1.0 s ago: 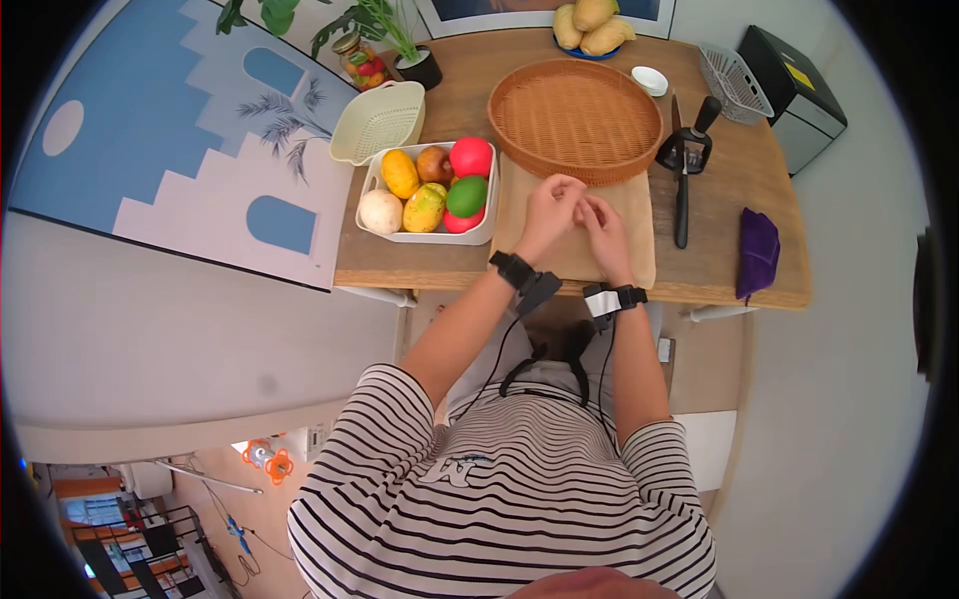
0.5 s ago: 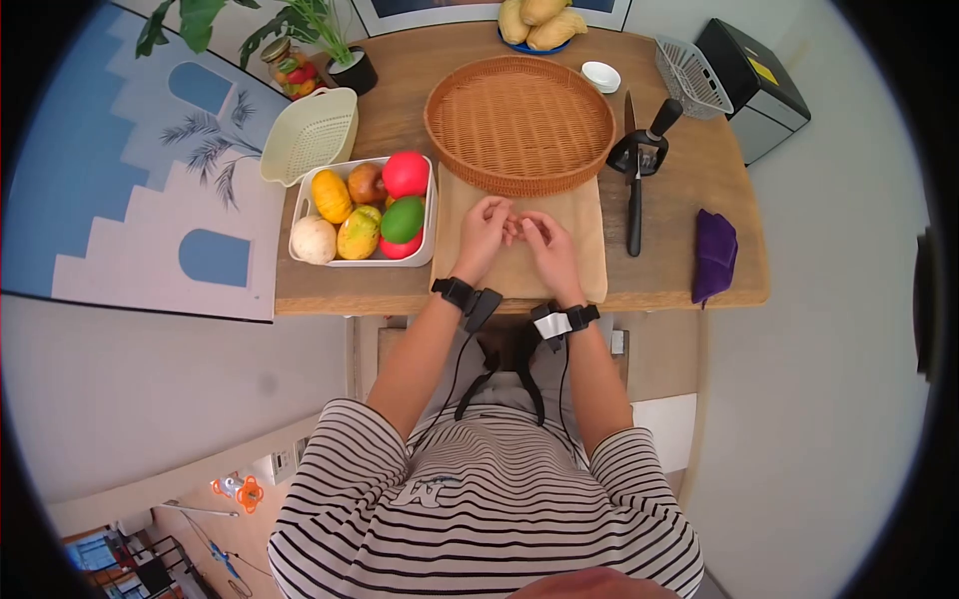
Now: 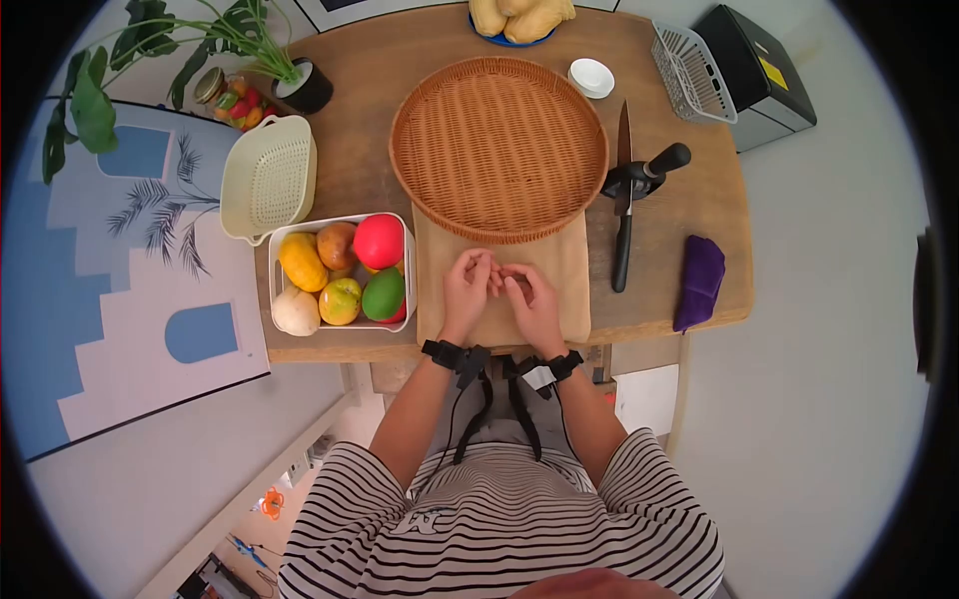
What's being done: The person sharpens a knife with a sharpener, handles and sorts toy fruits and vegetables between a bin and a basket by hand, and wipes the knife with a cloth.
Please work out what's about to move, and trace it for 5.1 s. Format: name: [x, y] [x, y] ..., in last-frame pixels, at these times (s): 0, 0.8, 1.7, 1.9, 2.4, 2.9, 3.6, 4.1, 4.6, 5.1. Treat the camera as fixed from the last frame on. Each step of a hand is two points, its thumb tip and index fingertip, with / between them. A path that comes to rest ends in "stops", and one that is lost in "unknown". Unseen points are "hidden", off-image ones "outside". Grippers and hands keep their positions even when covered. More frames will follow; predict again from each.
purple cloth: [700, 280] [700, 280] [700, 280] [700, 280] [696, 278] [694, 279] [550, 301] [532, 297] [531, 293] [536, 316]
kitchen knife with black handle: [625, 192] [625, 192] [625, 192] [625, 192] [625, 192] [625, 192] [625, 192] [636, 192] [623, 309] [558, 271]
left hand: [486, 256]/[493, 255] [483, 254]/[492, 248] [486, 249]/[495, 242] [485, 251]/[494, 244] [488, 251]/[496, 243] [490, 251]/[497, 244] [513, 270]/[556, 264] [487, 270]/[529, 258] [481, 268]/[524, 253] [507, 288]/[543, 278]
right hand: [508, 281]/[505, 268] [509, 278]/[506, 264] [513, 276]/[513, 257] [550, 281]/[557, 262] [700, 277]/[735, 286] [688, 276]/[720, 273] [602, 283]/[610, 268] [629, 241]/[640, 239] [618, 366]/[611, 368] [576, 349]/[569, 346]

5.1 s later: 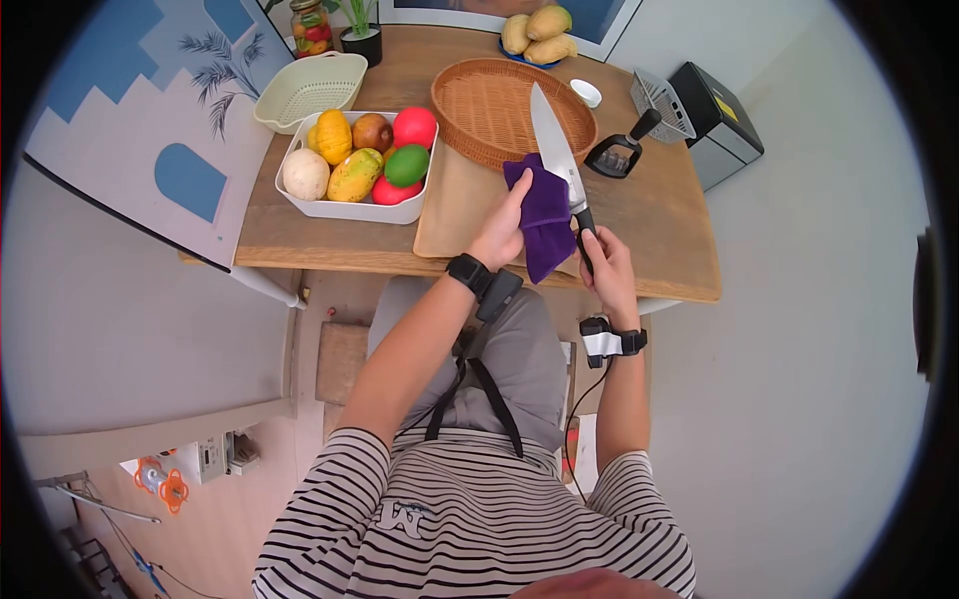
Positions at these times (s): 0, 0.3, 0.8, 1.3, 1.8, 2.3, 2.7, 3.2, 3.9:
purple cloth: [544, 214] [550, 219] [555, 214] [559, 208] [557, 201] [554, 199] [552, 197] [540, 197] [530, 195]
kitchen knife with black handle: [565, 175] [562, 185] [575, 203] [592, 240] [584, 235] [586, 223] [619, 268] [637, 235] [614, 161]
left hand: [525, 170]/[552, 177] [540, 176]/[558, 181] [544, 173]/[559, 177] [551, 170]/[564, 171] [542, 161]/[554, 164] unknown
right hand: [585, 232]/[576, 239] [583, 246]/[576, 251] [597, 266]/[590, 270] [616, 293]/[610, 297] [608, 292]/[605, 295] [610, 281]/[608, 281] [637, 323]/[632, 325] [640, 274]/[635, 280] [611, 185]/[616, 188]

